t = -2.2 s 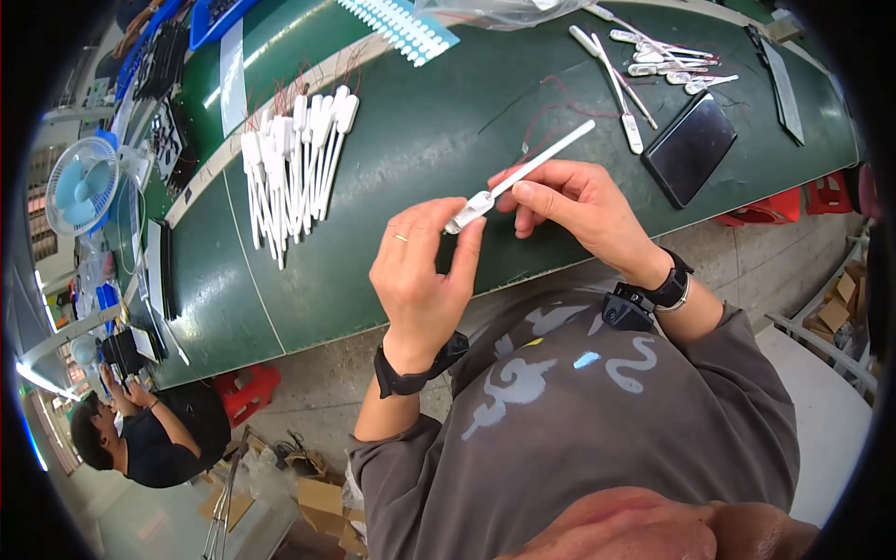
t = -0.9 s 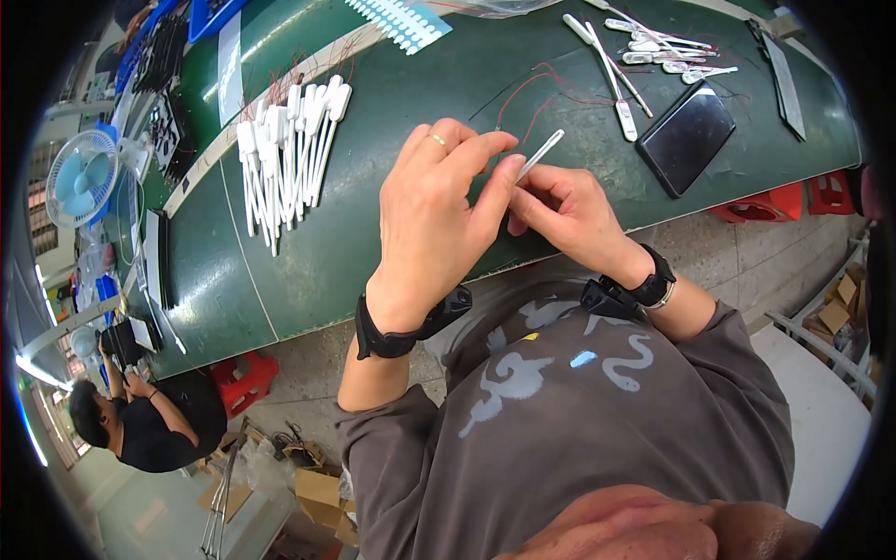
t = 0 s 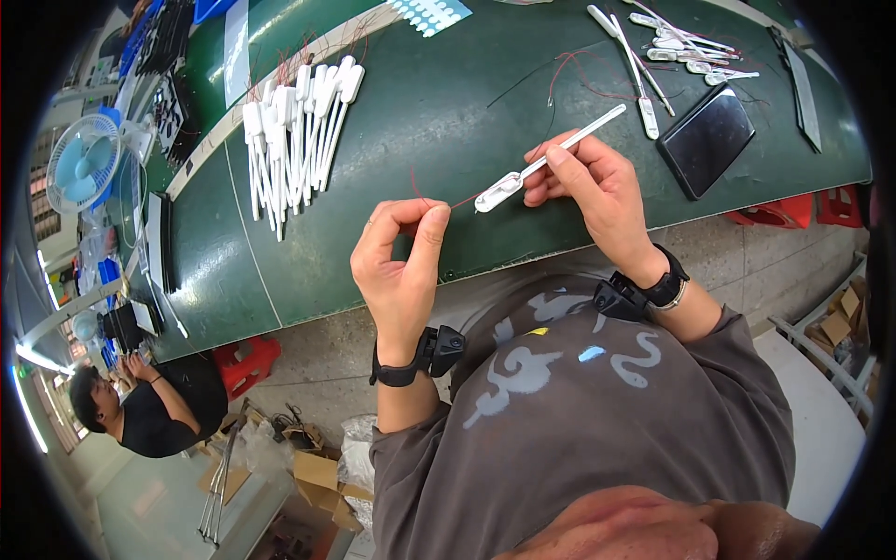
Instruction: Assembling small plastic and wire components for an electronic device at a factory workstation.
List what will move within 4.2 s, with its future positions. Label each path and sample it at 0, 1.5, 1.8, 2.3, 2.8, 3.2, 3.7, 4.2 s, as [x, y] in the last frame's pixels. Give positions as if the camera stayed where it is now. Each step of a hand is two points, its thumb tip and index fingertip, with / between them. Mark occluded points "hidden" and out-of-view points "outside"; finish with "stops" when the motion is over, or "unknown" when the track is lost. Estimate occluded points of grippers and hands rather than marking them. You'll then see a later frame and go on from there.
white plastic arm with attached wires: [543, 161] [554, 168] [506, 167] [524, 173] stops
thin red wire with small LED: [567, 59] [567, 59] [567, 59] [586, 80] [573, 60] [554, 72] [523, 122] [505, 101]
left hand: [439, 209]/[433, 210] [491, 188]/[501, 184] [456, 185]/[453, 179] [542, 112]/[538, 100] [537, 97]/[546, 97] [534, 109]/[538, 101] [459, 108]/[463, 101] [553, 176]/[560, 140]
right hand: [556, 150]/[531, 158] [571, 177]/[552, 174] [617, 157]/[610, 148] [596, 158]/[588, 136] [578, 118]/[559, 106] [563, 116]/[549, 108] [581, 155]/[578, 142] [595, 167]/[591, 152]

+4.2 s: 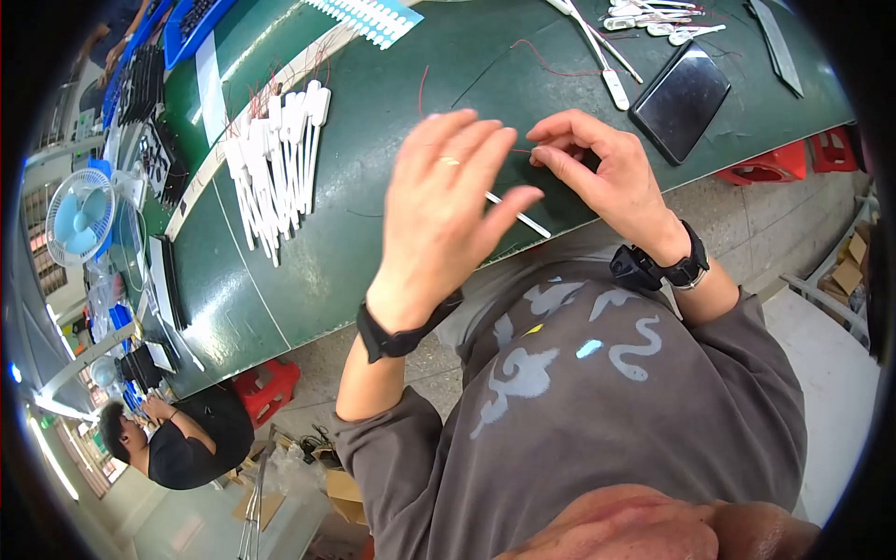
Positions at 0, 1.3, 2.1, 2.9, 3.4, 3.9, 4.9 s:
white plastic arm with attached wires: [498, 202] [532, 175] [544, 165] [543, 166] [543, 161] [545, 164] [525, 172]
thin red wire with small LED: [424, 112] [543, 157] [564, 164] [554, 164] [556, 160] [558, 155] [534, 155]
left hand: [500, 172]/[497, 136] [525, 177]/[533, 154] [526, 177]/[527, 166] unknown
right hand: [547, 154]/[540, 140] [585, 174]/[586, 165] [596, 159]/[600, 154] [598, 177]/[606, 167] [600, 187]/[605, 176] [603, 162]/[607, 150] [604, 173]/[596, 160]

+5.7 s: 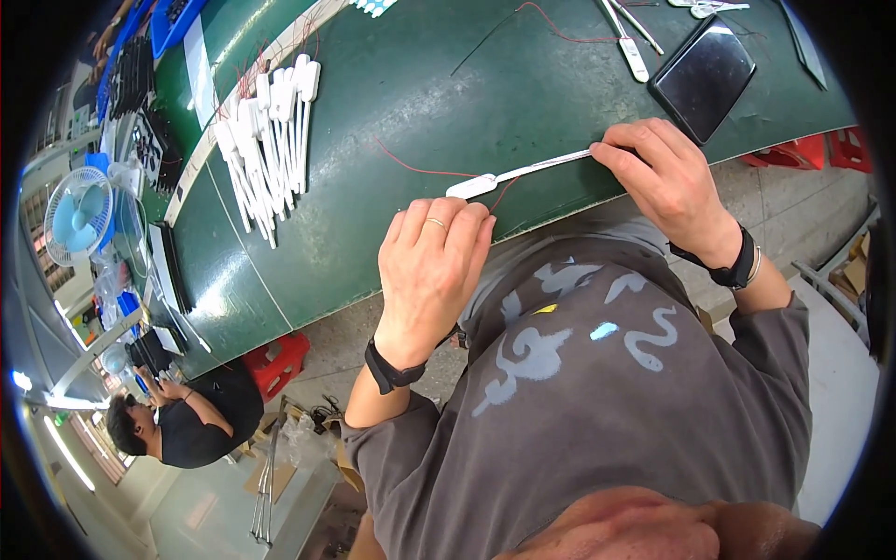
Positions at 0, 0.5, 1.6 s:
white plastic arm with attached wires: [515, 172] [518, 178] [555, 167]
thin red wire with small LED: [508, 186] [522, 192] [555, 167]
left hand: [482, 222]/[479, 214] [453, 227]/[457, 216] [548, 180]/[553, 146]

